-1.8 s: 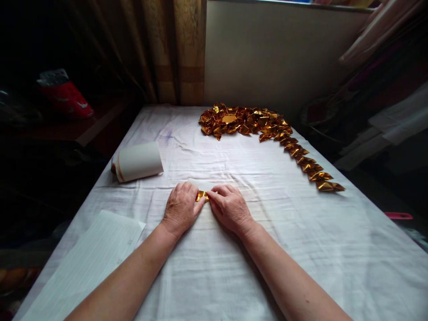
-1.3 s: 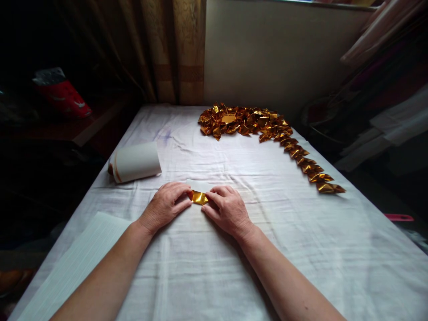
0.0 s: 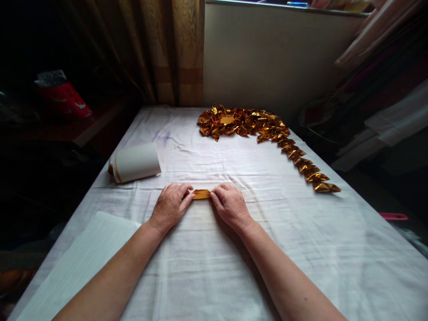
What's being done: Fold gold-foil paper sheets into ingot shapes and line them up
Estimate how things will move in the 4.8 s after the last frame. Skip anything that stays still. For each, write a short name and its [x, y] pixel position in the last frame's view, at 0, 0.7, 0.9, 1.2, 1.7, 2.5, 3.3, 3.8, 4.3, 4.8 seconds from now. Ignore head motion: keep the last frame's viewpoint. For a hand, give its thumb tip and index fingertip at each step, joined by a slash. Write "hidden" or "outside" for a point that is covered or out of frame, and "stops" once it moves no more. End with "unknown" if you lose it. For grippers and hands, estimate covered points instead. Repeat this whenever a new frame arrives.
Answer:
left hand: [192, 194]/[192, 191] [190, 193]/[190, 190] [190, 193]/[190, 194] [191, 193]/[190, 195] [191, 193]/[192, 192] [186, 216]/[190, 196] [197, 196]/[197, 190] [199, 197]/[201, 198] [207, 202]/[208, 199] [199, 197]/[202, 196]
right hand: [211, 193]/[211, 197] [213, 189]/[212, 192] [216, 190]/[211, 188] [194, 209]/[193, 190] [208, 208]/[210, 188] unknown

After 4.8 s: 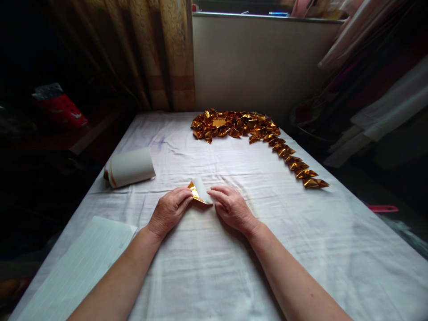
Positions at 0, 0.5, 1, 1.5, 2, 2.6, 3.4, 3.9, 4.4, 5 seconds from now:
left hand: [192, 198]/[195, 197] [194, 202]/[196, 201] [196, 209]/[195, 206] [199, 209]/[197, 208] [200, 211]/[196, 209] [199, 210]/[196, 209] [196, 212]/[195, 210] [191, 209]/[202, 203] [188, 204]/[197, 197] [188, 202]/[189, 207]
right hand: [220, 204]/[206, 193] [207, 205]/[202, 205] [203, 210]/[201, 212] [203, 205]/[204, 208] [202, 205]/[204, 208] [201, 206]/[204, 204] [213, 199]/[209, 196] [221, 199]/[212, 187] [219, 200]/[210, 192] [209, 200]/[206, 202]

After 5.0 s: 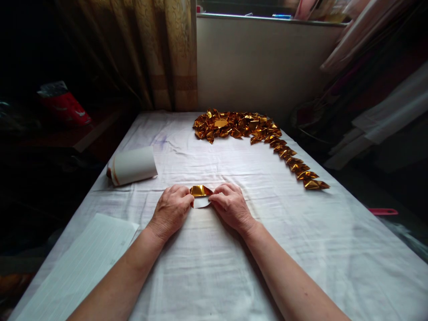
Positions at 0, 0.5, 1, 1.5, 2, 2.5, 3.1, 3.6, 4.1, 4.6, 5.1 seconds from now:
left hand: [190, 201]/[191, 206] [199, 203]/[196, 206] [206, 204]/[198, 202] [206, 202]/[200, 200] [209, 203]/[201, 198] [206, 202]/[200, 200] [201, 201]/[199, 201] [196, 200]/[197, 203] [181, 199]/[183, 199] [189, 202]/[190, 203] [190, 207]/[188, 206]
right hand: [210, 199]/[208, 201] [213, 197]/[210, 198] [212, 198]/[210, 198] [212, 196]/[210, 198] [212, 197]/[211, 199] [211, 197]/[210, 197] [209, 199]/[211, 198] [218, 193]/[213, 192] [216, 199]/[211, 199] [208, 197]/[206, 200] [203, 208]/[202, 202]

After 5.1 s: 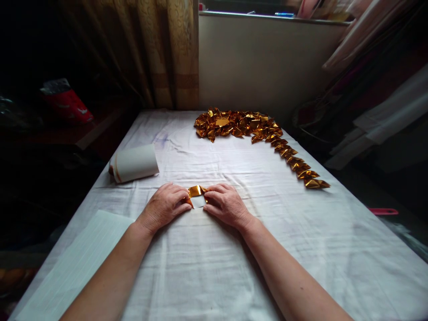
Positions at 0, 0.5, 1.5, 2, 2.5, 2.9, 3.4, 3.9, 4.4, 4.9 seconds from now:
left hand: [191, 205]/[189, 203] [193, 200]/[191, 198] [186, 199]/[190, 199] [184, 197]/[184, 197] [184, 193]/[180, 197] [189, 198]/[197, 189] [194, 206]/[193, 187] [193, 202]/[193, 187] [192, 204]/[195, 188] [184, 202]/[187, 189]
right hand: [204, 206]/[203, 200] [204, 204]/[203, 200] [206, 196]/[202, 196] [204, 190]/[204, 192] [204, 189]/[204, 188] [205, 188]/[205, 190] [203, 190]/[197, 184] [201, 202]/[200, 185] stops

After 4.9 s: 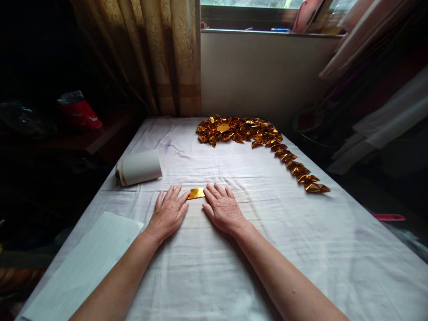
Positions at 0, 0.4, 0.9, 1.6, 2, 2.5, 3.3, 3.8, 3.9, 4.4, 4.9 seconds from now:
left hand: [185, 204]/[189, 193] [189, 204]/[192, 192] [184, 205]/[189, 195] [185, 204]/[186, 204] [186, 204]/[188, 197] [188, 200]/[187, 200] [191, 193]/[190, 195] stops
right hand: [203, 204]/[202, 189] [198, 205]/[195, 191] [200, 202]/[199, 190] [201, 202]/[201, 189] [202, 202]/[202, 189] [205, 198]/[202, 192] [212, 191]/[211, 195] [213, 193]/[209, 193] [212, 192]/[210, 194] [212, 192]/[210, 195] [210, 194]/[209, 198]

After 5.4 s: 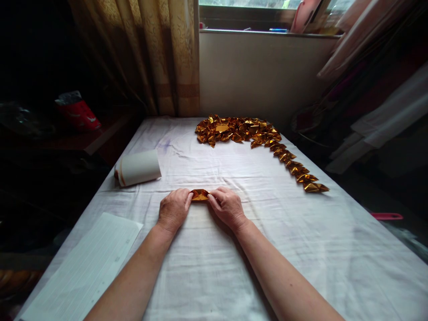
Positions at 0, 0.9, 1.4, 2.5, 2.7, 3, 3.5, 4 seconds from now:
gold foil paper sheet: [200, 195] [201, 195] [201, 195] [202, 193] [203, 194] [205, 189] [255, 155] [256, 144]
right hand: [210, 195]/[208, 199] [210, 194]/[208, 198] [211, 194]/[209, 195] [214, 192]/[212, 195] [214, 193]/[213, 193] [218, 187]/[217, 190] [265, 153]/[266, 155] [265, 143]/[265, 145]

